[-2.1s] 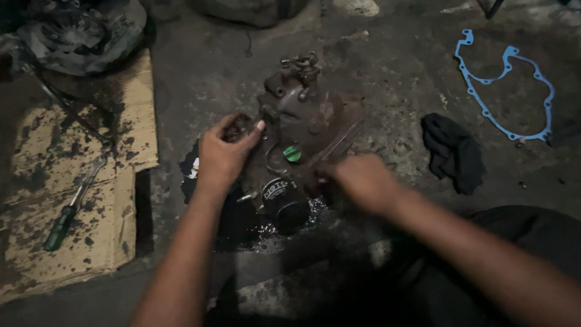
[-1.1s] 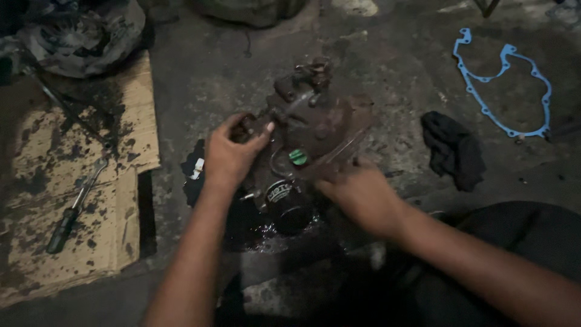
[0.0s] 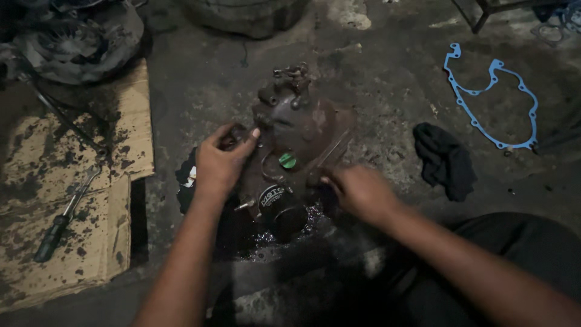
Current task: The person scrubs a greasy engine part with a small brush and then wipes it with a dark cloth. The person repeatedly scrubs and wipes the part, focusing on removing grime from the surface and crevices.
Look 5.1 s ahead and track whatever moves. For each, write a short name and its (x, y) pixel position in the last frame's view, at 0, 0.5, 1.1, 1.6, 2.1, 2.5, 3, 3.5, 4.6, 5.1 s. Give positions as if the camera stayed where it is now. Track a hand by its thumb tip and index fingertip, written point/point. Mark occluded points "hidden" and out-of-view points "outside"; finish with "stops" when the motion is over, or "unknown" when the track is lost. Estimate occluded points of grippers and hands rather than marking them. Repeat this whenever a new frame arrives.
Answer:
greasy engine cover with green cap and black oil filter: (292, 149) (292, 152) (293, 157) (290, 153) (287, 158) (284, 155) (283, 151) (278, 145) (281, 144) (284, 150)
small white-handled brush: (327, 182) (326, 185) (323, 189) (326, 184) (343, 172) (350, 159) (339, 176) (326, 186) (329, 181) (347, 169)
left hand: (258, 136)/(238, 127) (258, 139)/(242, 131) (265, 146)/(237, 129) (260, 141)/(236, 131) (258, 144)/(235, 134) (251, 140)/(229, 130) (249, 136)/(229, 127) (241, 132)/(225, 129) (247, 134)/(228, 135) (251, 139)/(232, 139)
right hand: (325, 183)/(324, 175) (339, 196)/(340, 190) (333, 196)/(334, 196) (344, 192)/(339, 186) (348, 182)/(341, 170) (347, 167)/(350, 160) (354, 184)/(353, 185) (325, 183)/(324, 187) (335, 189)/(341, 187) (348, 175)/(343, 167)

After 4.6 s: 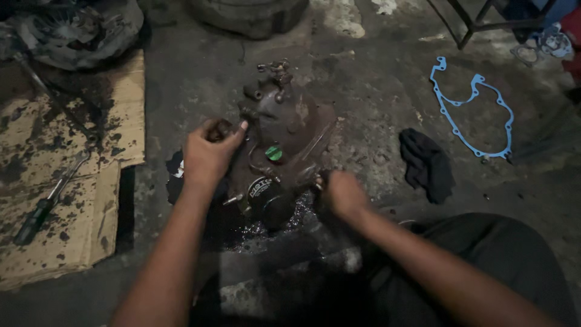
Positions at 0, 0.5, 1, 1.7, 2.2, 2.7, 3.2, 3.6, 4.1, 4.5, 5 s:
small white-handled brush: (321, 183) (339, 171) (327, 175) (345, 162) (330, 172) (325, 176) (338, 145) (342, 133) (384, 121) (369, 113) (380, 128)
right hand: (326, 190)/(332, 189) (340, 177)/(335, 170) (337, 182)/(338, 180) (342, 166)/(344, 164) (337, 176)/(338, 174) (324, 162)/(322, 178) (333, 136)/(326, 135) (340, 127)/(338, 133) (376, 119)/(384, 128) (359, 121)/(373, 102) (380, 133)/(384, 120)

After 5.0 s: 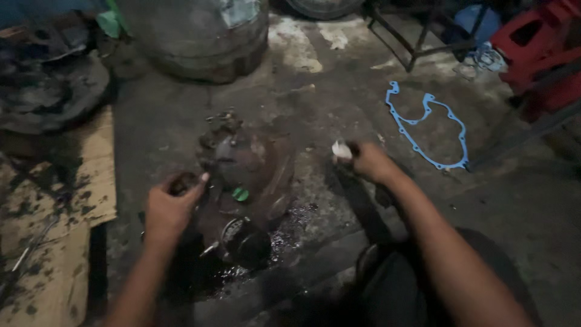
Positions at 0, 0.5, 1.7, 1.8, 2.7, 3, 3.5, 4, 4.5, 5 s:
greasy engine cover with green cap and black oil filter: (245, 184) (251, 182) (251, 180) (251, 181) (256, 185) (254, 189) (255, 184) (263, 188) stops
small white-handled brush: (342, 152) (312, 189) (283, 207) (293, 200) (291, 204) (303, 203) (310, 214) (284, 211) (277, 215) (278, 217)
left hand: (209, 180)/(192, 181) (214, 179)/(193, 182) (217, 175)/(196, 169) (218, 173)/(197, 166) (230, 181)/(201, 166) (226, 186)/(203, 175) (218, 180)/(201, 171) (238, 191)/(213, 168) (233, 186)/(207, 171) (235, 189)/(213, 166)
right hand: (342, 157)/(345, 143) (324, 199)/(308, 183) (295, 207)/(289, 200) (308, 211)/(301, 194) (302, 217)/(295, 206) (312, 206)/(308, 196) (287, 222)/(280, 210) (277, 219)/(282, 209) (270, 222)/(273, 214) (271, 227)/(281, 214)

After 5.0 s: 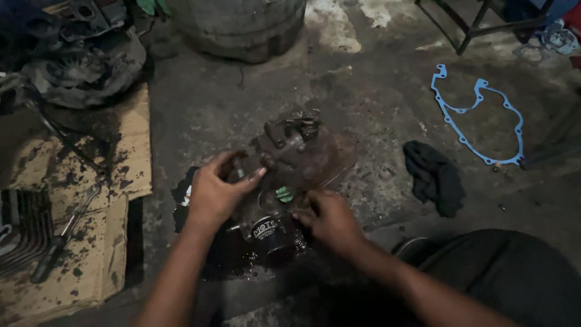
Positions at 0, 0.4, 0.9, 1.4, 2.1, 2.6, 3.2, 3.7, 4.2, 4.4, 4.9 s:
greasy engine cover with green cap and black oil filter: (289, 179) (291, 178) (288, 176) (286, 182) (281, 185) (285, 185) (282, 174) (271, 171) (267, 170) (261, 173) (255, 178)
small white-handled brush: (305, 208) (304, 202) (300, 209) (313, 202) (302, 213) (313, 214) (341, 185) (362, 169) (333, 201) (320, 216) (355, 168)
left hand: (265, 176)/(244, 153) (264, 176)/(241, 158) (260, 171)/(239, 157) (263, 178)/(240, 158) (273, 194)/(245, 161) (272, 191)/(242, 162) (257, 163)/(233, 150) (234, 173)/(219, 170) (230, 163)/(214, 166) (220, 167)/(211, 177) (211, 173)/(200, 194)
right hand: (298, 217)/(307, 205) (292, 211)/(298, 209) (291, 206)/(301, 215) (306, 218)/(308, 210) (290, 222)/(298, 216) (302, 223)/(310, 230) (326, 200)/(335, 189) (355, 180)/(357, 164) (322, 210)/(327, 205) (321, 224)/(316, 211) (340, 177)/(346, 170)

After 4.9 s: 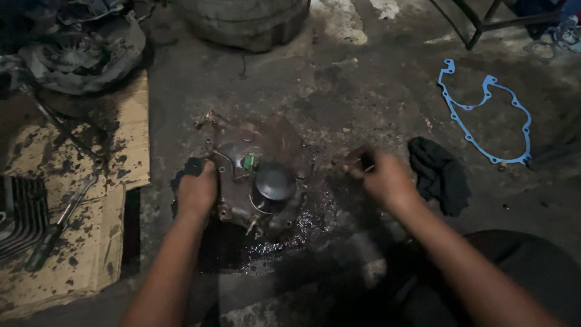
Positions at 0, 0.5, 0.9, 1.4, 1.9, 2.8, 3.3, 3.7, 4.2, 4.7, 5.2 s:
greasy engine cover with green cap and black oil filter: (257, 168) (267, 166) (283, 165) (291, 169) (268, 175) (271, 174) (271, 174) (273, 173) stops
small white-handled brush: (363, 162) (359, 168) (361, 175) (354, 179) (351, 177) (350, 177) (350, 177) (351, 177) (349, 176) (349, 169) (357, 158)
left hand: (211, 162)/(199, 183) (221, 144)/(219, 175) (280, 158)/(248, 179) (295, 168)/(259, 172) (236, 167)/(225, 189) (235, 171)/(225, 188) (235, 168)/(234, 191) (236, 169)/(229, 191) (237, 166)/(226, 187) (240, 158)/(244, 185) (236, 161)/(238, 184)
right hand: (347, 171)/(353, 163) (341, 177)/(350, 167) (359, 185)/(353, 170) (351, 189)/(348, 175) (340, 187)/(345, 173) (336, 185)/(341, 170) (335, 186)/(341, 171) (335, 185)/(342, 169) (335, 185)/(340, 171) (335, 178)/(339, 161) (339, 165)/(348, 153)

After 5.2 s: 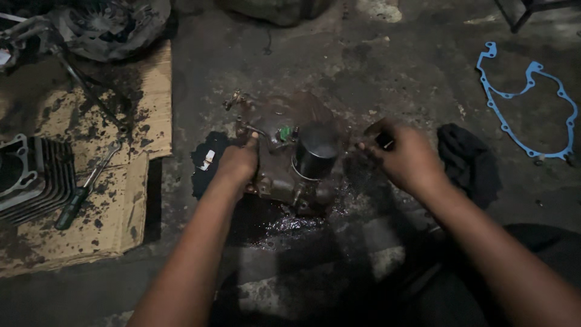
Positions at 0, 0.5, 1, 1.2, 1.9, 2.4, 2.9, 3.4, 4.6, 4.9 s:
greasy engine cover with green cap and black oil filter: (292, 148) (292, 150) (290, 152) (292, 151) (293, 151) (296, 159) (305, 137) (323, 143) (310, 147) (323, 138)
small white-handled brush: (382, 140) (380, 140) (379, 142) (379, 143) (378, 143) (377, 141) (403, 113) (409, 126) (401, 114) (542, 106)
left hand: (255, 135)/(254, 159) (257, 141)/(256, 167) (256, 143)/(261, 164) (257, 144)/(255, 163) (259, 144)/(256, 158) (269, 163)/(279, 165) (270, 145)/(267, 159) (305, 166)/(286, 131) (279, 155)/(267, 127) (292, 143)/(280, 111)
right hand: (363, 145)/(373, 134) (360, 148)/(368, 135) (358, 150)/(367, 138) (357, 151)/(366, 137) (356, 151)/(366, 138) (362, 149)/(366, 135) (392, 121)/(406, 104) (407, 100)/(396, 116) (403, 129)/(411, 105) (448, 139)/(463, 102)

